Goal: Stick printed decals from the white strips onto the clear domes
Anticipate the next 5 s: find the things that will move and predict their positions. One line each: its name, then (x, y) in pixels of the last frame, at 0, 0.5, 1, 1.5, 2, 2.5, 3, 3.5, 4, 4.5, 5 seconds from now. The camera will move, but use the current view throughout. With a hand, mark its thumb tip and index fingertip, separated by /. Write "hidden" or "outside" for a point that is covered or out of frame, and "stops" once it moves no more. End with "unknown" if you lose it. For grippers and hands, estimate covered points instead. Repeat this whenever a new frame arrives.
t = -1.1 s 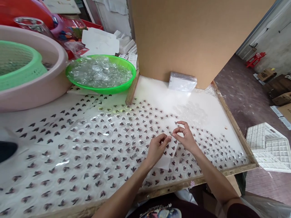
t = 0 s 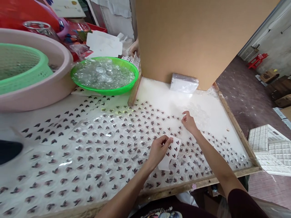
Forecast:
small printed decal: (182, 121) (182, 121) (191, 121) hidden hidden hidden hidden hidden hidden hidden hidden
small printed decal: hidden hidden hidden hidden (177, 139) (177, 138) (174, 136) (178, 135) (196, 121) (194, 123) (200, 124)
left hand: (171, 138)/(166, 146) (172, 138)/(167, 147) (173, 139)/(167, 147) (173, 138)/(167, 147) (173, 139)/(172, 143) (172, 138)/(170, 144) (174, 139)/(169, 146) stops
right hand: (184, 121)/(182, 114) (184, 121)/(183, 115) (193, 120)/(192, 122) (190, 122)/(190, 122) (177, 139)/(177, 141) (178, 139)/(178, 140) (176, 137)/(177, 128) (180, 134)/(184, 127) (197, 122)/(199, 117) (196, 123)/(196, 117) (200, 125)/(199, 125)

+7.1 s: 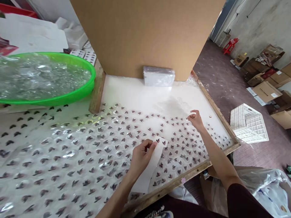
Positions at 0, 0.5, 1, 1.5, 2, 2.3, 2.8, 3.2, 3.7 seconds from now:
small printed decal: (187, 117) (187, 118) (191, 118) (193, 118) (192, 119) hidden hidden hidden hidden
small printed decal: hidden hidden hidden hidden hidden (164, 143) (162, 142) (159, 141) (184, 113)
right hand: (188, 117)/(192, 112) (189, 117)/(190, 112) (192, 118)/(192, 118) (194, 117)/(193, 118) (192, 118)/(192, 120) (165, 142)/(167, 140) (164, 142)/(165, 143) (161, 139)/(163, 131) (185, 113)/(188, 108)

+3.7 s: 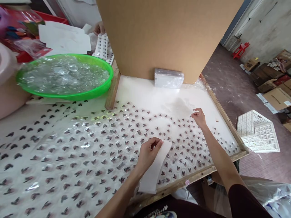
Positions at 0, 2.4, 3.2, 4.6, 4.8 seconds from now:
white decal strip: hidden (23, 138) (135, 180) (161, 191) (161, 185)
left hand: (162, 142)/(161, 147) (20, 152)/outside (124, 155)/(113, 137) (166, 165)/(153, 181) (167, 161)/(155, 174)

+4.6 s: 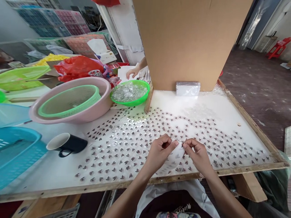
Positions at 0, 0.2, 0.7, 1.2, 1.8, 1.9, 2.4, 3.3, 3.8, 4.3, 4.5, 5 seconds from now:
white decal strip: (173, 159) (174, 157) (176, 154) (171, 152) (170, 151) (170, 151) (173, 150) (172, 150) stops
small printed decal: (183, 144) (183, 143) (186, 137) (203, 112) (192, 111) (193, 110) (219, 122) (220, 123) (223, 120) (220, 118) stops
left hand: (177, 142)/(168, 150) (179, 141)/(170, 149) (186, 138)/(178, 143) (180, 137)/(174, 142) (178, 138)/(173, 143) (177, 138)/(173, 143) (179, 137)/(175, 143) (177, 137)/(173, 141) stops
right hand: (184, 145)/(184, 148) (185, 144)/(185, 145) (187, 136)/(190, 130) (203, 111)/(211, 104) (191, 110)/(196, 100) (194, 109)/(200, 99) (219, 122)/(228, 113) (220, 122)/(222, 118) (223, 120)/(225, 118) (221, 117)/(221, 118) stops

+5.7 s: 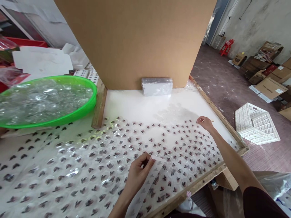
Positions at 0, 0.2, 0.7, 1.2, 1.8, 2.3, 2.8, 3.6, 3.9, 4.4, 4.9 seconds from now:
white decal strip: (147, 185) (148, 184) (158, 185) (154, 198) (142, 190) (142, 191) (147, 184) stops
small printed decal: hidden hidden hidden hidden (153, 151) (149, 150) (188, 113) (192, 118) (192, 111) hidden hidden
left hand: (153, 158)/(148, 167) (153, 157)/(148, 166) (145, 155)/(144, 159) (149, 158)/(149, 161) (147, 153)/(147, 158) (148, 154)/(147, 160) (150, 154)/(148, 161) (150, 153)/(147, 161) (150, 154)/(147, 161) (149, 153)/(146, 161) (145, 153)/(144, 163)
right hand: (198, 122)/(198, 122) (199, 123)/(198, 123) (171, 144)/(169, 142) (144, 156)/(145, 154) (154, 152)/(154, 152) (150, 149)/(154, 137) (187, 114)/(194, 108) (193, 117)/(195, 111) (193, 111)/(192, 112) (192, 114)/(193, 112) (152, 157)/(155, 152)

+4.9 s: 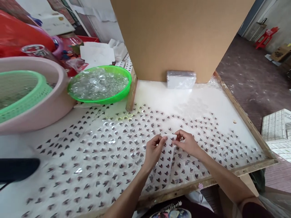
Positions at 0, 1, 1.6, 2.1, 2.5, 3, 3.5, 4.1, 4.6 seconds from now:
white decal strip: (164, 162) (169, 162) (171, 157) (169, 156) (169, 156) (169, 156) (168, 156) (166, 160) (168, 157)
small printed decal: hidden (173, 137) (177, 131) (198, 113) (197, 115) (193, 115) hidden hidden hidden
small printed decal: hidden hidden hidden hidden hidden hidden hidden (172, 137) (174, 130)
right hand: (171, 142)/(174, 139) (175, 137)/(175, 137) (178, 130)/(185, 122) (199, 113)/(203, 107) (198, 113)/(200, 108) (193, 115)/(192, 116) (179, 129)/(180, 127) (174, 137)/(174, 138) (176, 127)/(181, 118)

